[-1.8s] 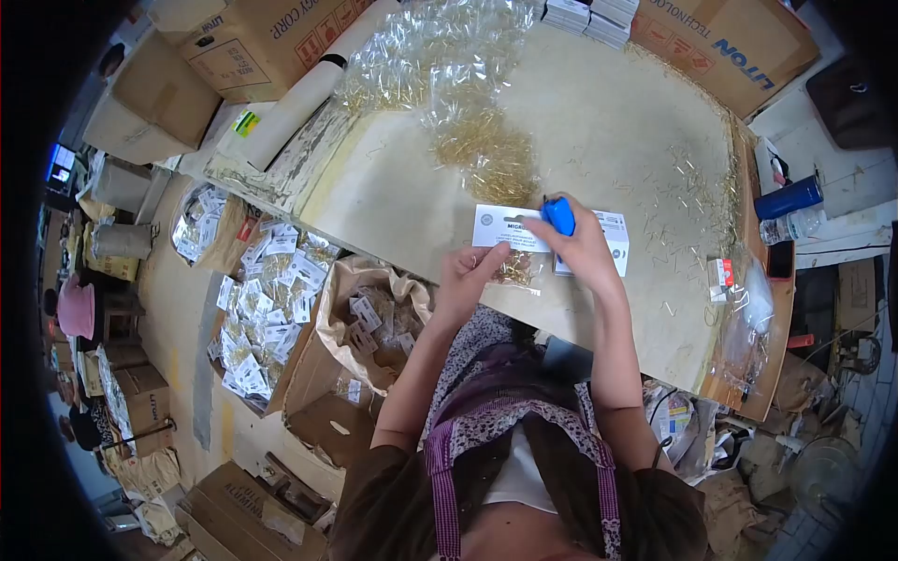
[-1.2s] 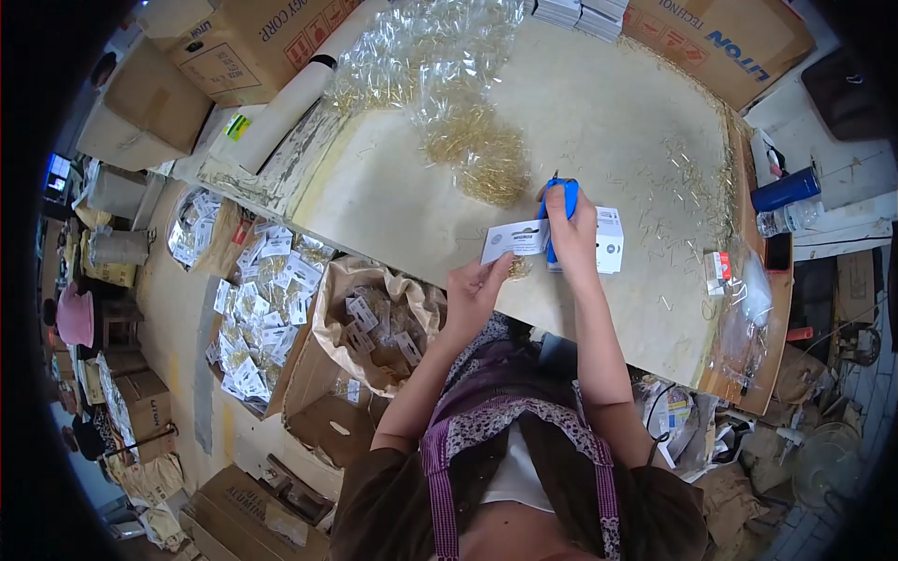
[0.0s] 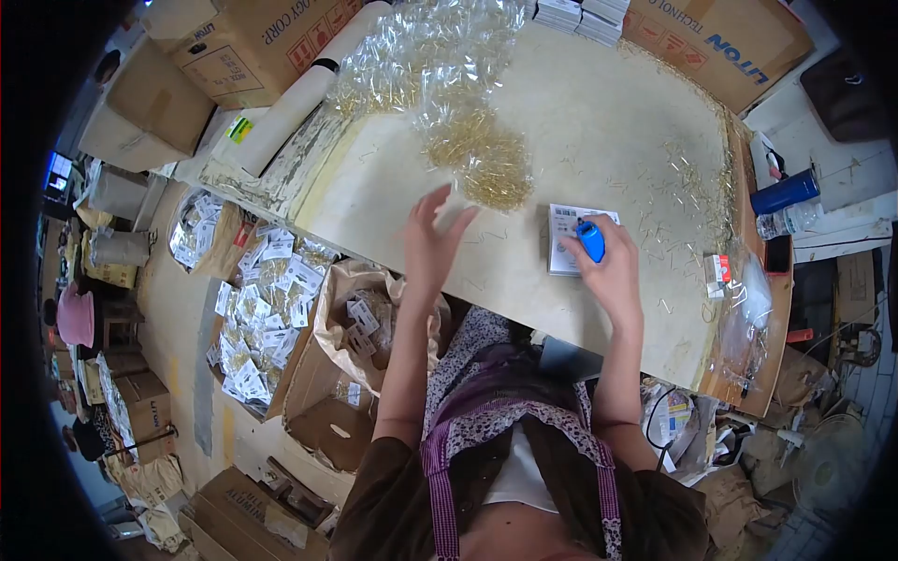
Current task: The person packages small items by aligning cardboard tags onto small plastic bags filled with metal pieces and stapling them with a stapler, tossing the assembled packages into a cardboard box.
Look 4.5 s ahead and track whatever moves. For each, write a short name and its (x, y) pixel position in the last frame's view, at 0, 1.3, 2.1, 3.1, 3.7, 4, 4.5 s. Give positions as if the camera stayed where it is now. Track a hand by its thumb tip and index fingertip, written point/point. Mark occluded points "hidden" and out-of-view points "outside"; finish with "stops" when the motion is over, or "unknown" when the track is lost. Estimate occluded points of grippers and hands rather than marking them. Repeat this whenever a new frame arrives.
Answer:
blue stapler: (591, 240) (565, 215) (550, 233) (595, 219) (570, 201) (567, 212) (553, 227)
white cardboard tag: (574, 241) (523, 241) (523, 258) hidden hidden hidden hidden
white cardboard tag: hidden hidden hidden (547, 212) (511, 230) (519, 238) (527, 251)
small bag of metal pieces: hidden hidden hidden (493, 236) (516, 267) (526, 272) (515, 272)
left hand: (472, 210)/(452, 196) (519, 265)/(524, 257) (520, 280)/(522, 279) (495, 238)/(492, 223) (506, 253)/(508, 245) (517, 262)/(518, 250) (531, 270)/(536, 261)
right hand: (566, 246)/(583, 226) (561, 184)/(550, 213) (544, 211)/(534, 227) (568, 219)/(582, 219) (547, 193)/(556, 205) (561, 183)/(552, 210) (554, 203)/(538, 217)

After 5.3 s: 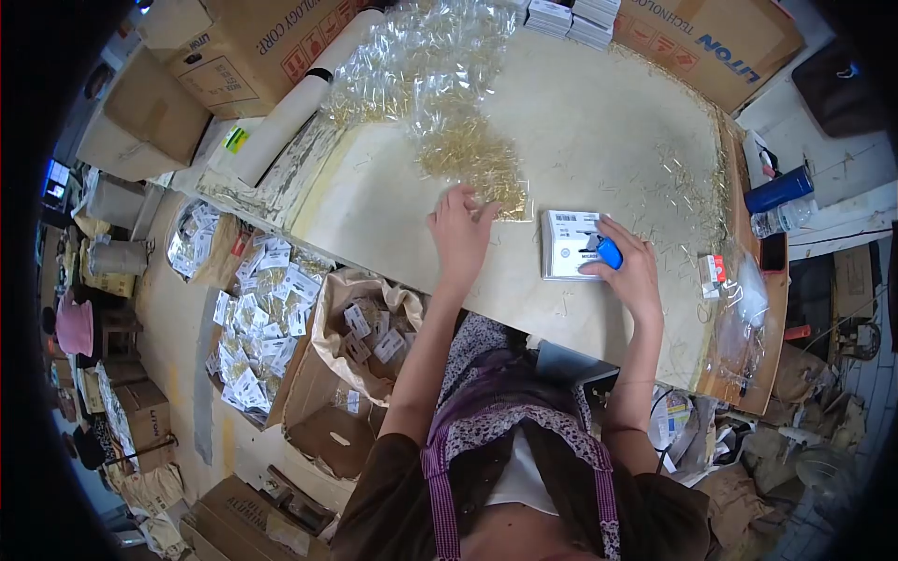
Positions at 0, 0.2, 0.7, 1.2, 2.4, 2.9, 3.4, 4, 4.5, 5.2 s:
blue stapler: (608, 252) (615, 251) (556, 215) (567, 199) (606, 232) (616, 255) (551, 214) (554, 203) (544, 221) (596, 232)
white cardboard tag: (575, 247) (577, 251) (512, 226) (504, 232) (456, 311) hidden hidden hidden hidden hidden
small bag of metal pieces: (498, 202) (493, 206) (494, 260) (502, 265) (433, 322) hidden hidden hidden hidden hidden
white cardboard tag: hidden hidden hidden hidden hidden (580, 250) (508, 222) (506, 238) (515, 250) hidden
small bag of metal pieces: hidden hidden hidden hidden hidden (486, 206) (493, 259) (511, 269) (518, 277) hidden
left hand: (492, 205)/(473, 199) (478, 209)/(468, 201) (496, 258)/(495, 240) (494, 255)/(500, 249) (454, 281)/(457, 271) (481, 201)/(465, 192) (492, 256)/(488, 234) (499, 258)/(505, 256) (514, 267)/(519, 263) (442, 257)/(438, 249)
right hand: (588, 264)/(604, 230) (592, 257)/(610, 242) (531, 221)/(548, 222) (539, 184)/(546, 196) (578, 216)/(583, 221) (593, 262)/(612, 239) (524, 221)/(541, 224) (539, 180)/(538, 197) (549, 195)/(531, 209) (568, 228)/(585, 229)

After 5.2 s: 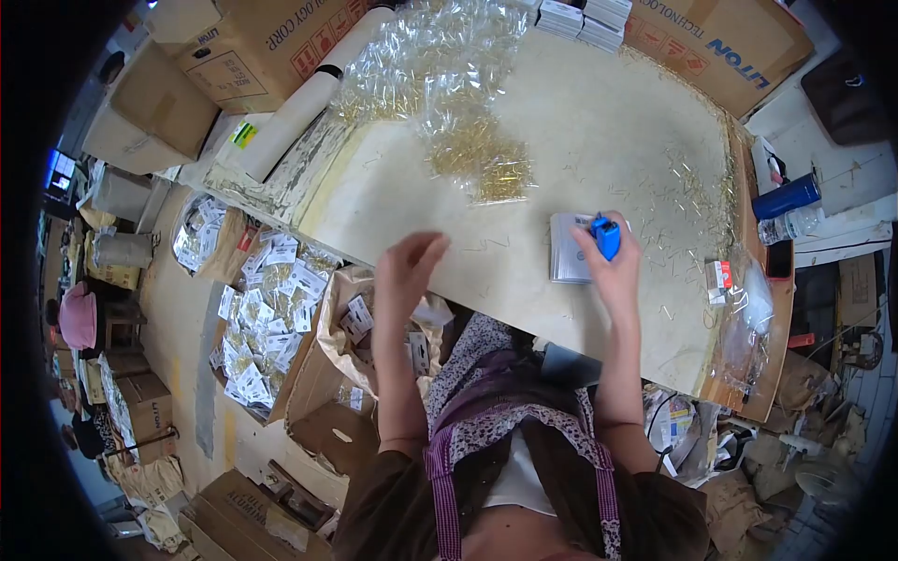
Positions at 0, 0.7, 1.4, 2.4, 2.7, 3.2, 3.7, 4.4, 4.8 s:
blue stapler: (606, 236) (613, 243) (538, 208) (538, 228) (542, 234) (618, 261) (592, 216) (551, 186) (551, 205)
white cardboard tag: hidden (571, 228) (497, 227) (521, 249) (514, 253) hidden hidden hidden hidden
small bag of metal pieces: (498, 184) (474, 214) (509, 263) (514, 272) (499, 275) hidden hidden hidden hidden
white cardboard tag: hidden hidden hidden hidden hidden (587, 249) (548, 207) (495, 228) (508, 244)
small bag of metal pieces: hidden hidden hidden hidden hidden (491, 174) (471, 221) (501, 263) (521, 272)
left hand: (451, 257)/(447, 250) (459, 217)/(460, 214) (496, 250)/(500, 240) (528, 272)/(532, 276) (519, 276)/(520, 275) (492, 186)/(479, 181) (442, 218)/(446, 209) (491, 254)/(496, 247) (511, 268)/(516, 258)
right hand: (578, 231)/(595, 233) (583, 237)/(597, 232) (511, 217)/(527, 210) (528, 211)/(525, 221) (531, 211)/(531, 216) (599, 277)/(615, 234) (564, 213)/(576, 214) (522, 178)/(530, 186) (541, 178)/(535, 202)

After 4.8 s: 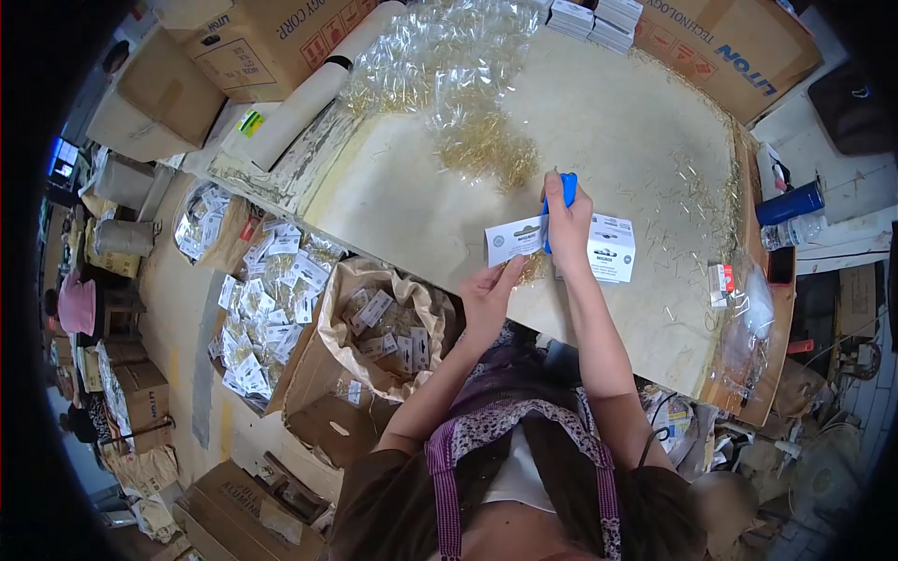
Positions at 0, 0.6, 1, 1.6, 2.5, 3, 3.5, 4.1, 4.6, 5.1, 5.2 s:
blue stapler: (560, 202) (535, 224) (580, 233) (651, 264) (654, 260) (622, 237) (591, 223) (573, 200) (557, 213) (566, 213) (555, 220)
white cardboard tag: (515, 240) (517, 247) (480, 281) hidden hidden hidden hidden hidden hidden hidden hidden
small bag of metal pieces: (528, 268) (513, 267) (458, 302) hidden hidden hidden hidden hidden hidden hidden hidden
white cardboard tag: hidden hidden hidden hidden (619, 246) (580, 219) (541, 210) (509, 232) (516, 243) (523, 243) (524, 244)
small bag of metal pieces: hidden hidden hidden hidden (476, 169) (483, 208) (495, 249) (512, 269) (520, 274) stops
left hand: (518, 263)/(523, 253) (522, 266)/(527, 266) (469, 289)/(469, 286) (591, 262)/(579, 232) (496, 189)/(459, 162) (467, 214)/(457, 202) (487, 248)/(484, 227) (499, 254)/(506, 250) (510, 264)/(515, 259) (517, 266)/(522, 260) (519, 265)/(523, 264)
right hand: (551, 175)/(544, 198) (531, 201)/(523, 209) (548, 220)/(563, 218) (631, 256)/(644, 247) (629, 262)/(647, 244) (593, 226)/(606, 221) (560, 216)/(572, 213) (557, 179)/(557, 191) (556, 186)/(544, 205) (562, 188)/(556, 209) (557, 193)/(546, 208)

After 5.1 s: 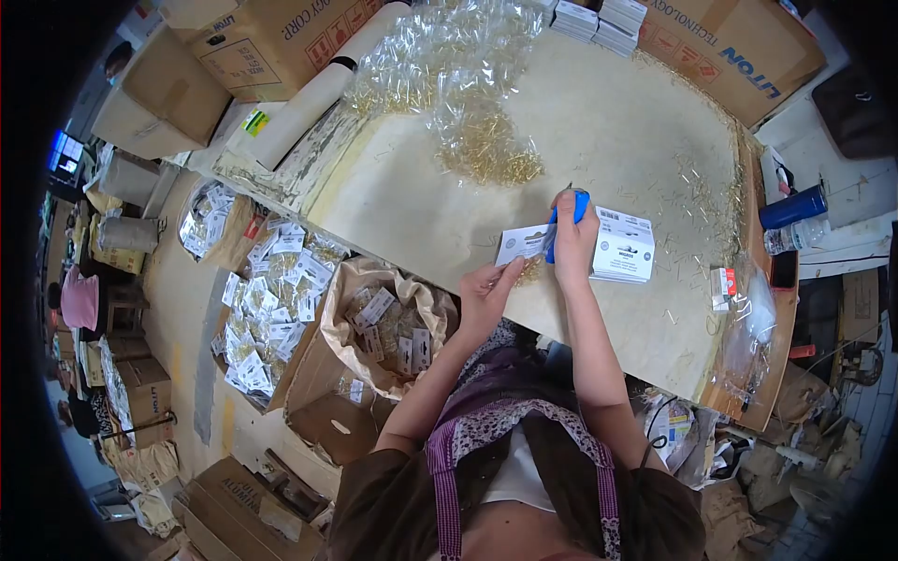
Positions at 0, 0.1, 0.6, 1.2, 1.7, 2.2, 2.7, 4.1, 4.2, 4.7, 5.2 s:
blue stapler: (567, 215) (556, 222) (562, 230) (647, 261) (563, 218) (571, 203) (551, 219) (631, 243) (615, 229) (575, 213) (573, 216)
white cardboard tag: (525, 244) (525, 246) (511, 270) hidden hidden hidden hidden hidden hidden hidden hidden
small bag of metal pieces: (529, 271) (528, 274) (494, 295) hidden hidden hidden hidden hidden hidden hidden hidden
white cardboard tag: hidden hidden hidden (620, 247) (518, 218) (511, 230) (522, 243) hidden hidden hidden hidden
small bag of metal pieces: hidden hidden hidden (477, 161) (489, 253) (511, 265) (523, 271) hidden hidden hidden hidden
white cardboard tag: hidden hidden hidden hidden hidden hidden hidden (591, 226) (573, 214) (531, 208) (530, 207)
small bag of metal pieces: hidden hidden hidden hidden hidden hidden hidden (483, 198) (483, 220) (500, 253) (506, 255)
left hand: (518, 267)/(523, 262) (520, 266)/(524, 265) (490, 284)/(484, 287) (466, 171)/(459, 169) (487, 248)/(486, 230) (503, 250)/(506, 243) (523, 263)/(528, 259) (467, 201)/(466, 194) (484, 221)/(483, 209) (493, 254)/(496, 236) (503, 256)/(500, 234)
right hand: (563, 191)/(557, 211) (558, 195)/(547, 209) (551, 211)/(551, 216) (626, 272)/(644, 241) (537, 223)/(552, 220) (559, 178)/(553, 196) (547, 193)/(541, 209) (603, 237)/(619, 231) (589, 223)/(601, 221) (543, 214)/(557, 215) (542, 218)/(556, 219)

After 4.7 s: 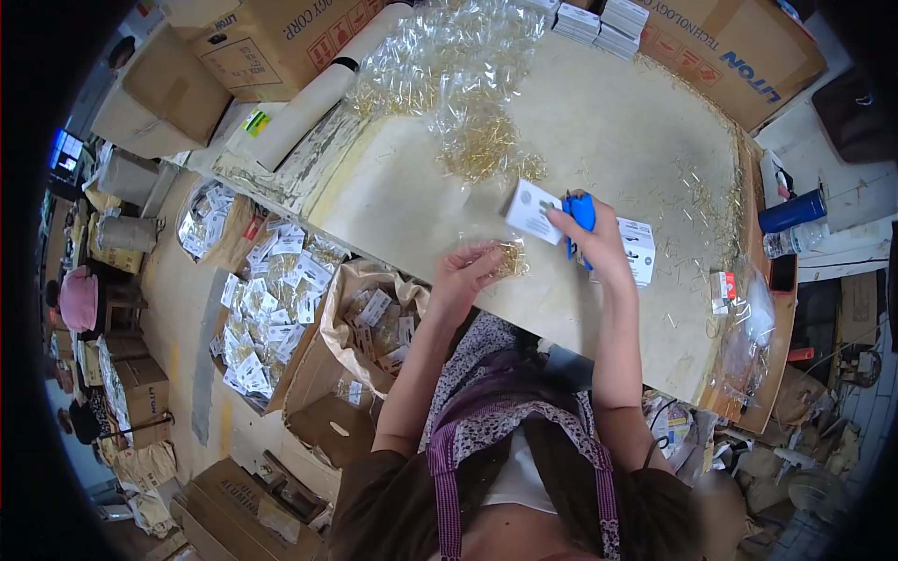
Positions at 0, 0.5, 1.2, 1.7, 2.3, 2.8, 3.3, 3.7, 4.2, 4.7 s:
blue stapler: (578, 217) (576, 220) (575, 208) (572, 221) (584, 238) (651, 264) (596, 224) (554, 218) (569, 216) (560, 232)
white cardboard tag: (535, 212) (533, 211) (516, 239) (527, 249) (509, 307) hidden hidden hidden hidden hidden
small bag of metal pieces: (502, 257) (509, 259) (522, 275) (536, 277) (480, 317) hidden hidden hidden hidden hidden
white cardboard tag: hidden hidden hidden hidden hidden (621, 255) (553, 215) (508, 227) (528, 244) (541, 253)
small bag of metal pieces: hidden hidden (524, 170) (524, 170) (524, 170) (525, 170) (497, 247) (512, 268) (532, 274) (525, 277)
left hand: (495, 258)/(499, 240) (506, 260)/(503, 238) (514, 261)/(515, 253) (529, 269)/(533, 261) (491, 298)/(489, 290) (507, 172)/(498, 171) (497, 250)/(498, 234) (500, 251)/(503, 244) (523, 269)/(526, 260) (538, 277)/(544, 278)
right hand: (546, 218)/(560, 220) (546, 222)/(559, 223) (557, 190)/(561, 202) (564, 194)/(558, 216) (559, 218)/(568, 225) (629, 273)/(647, 245) (569, 224)/(583, 222) (527, 229)/(544, 228) (566, 186)/(554, 211) (567, 205)/(545, 219)

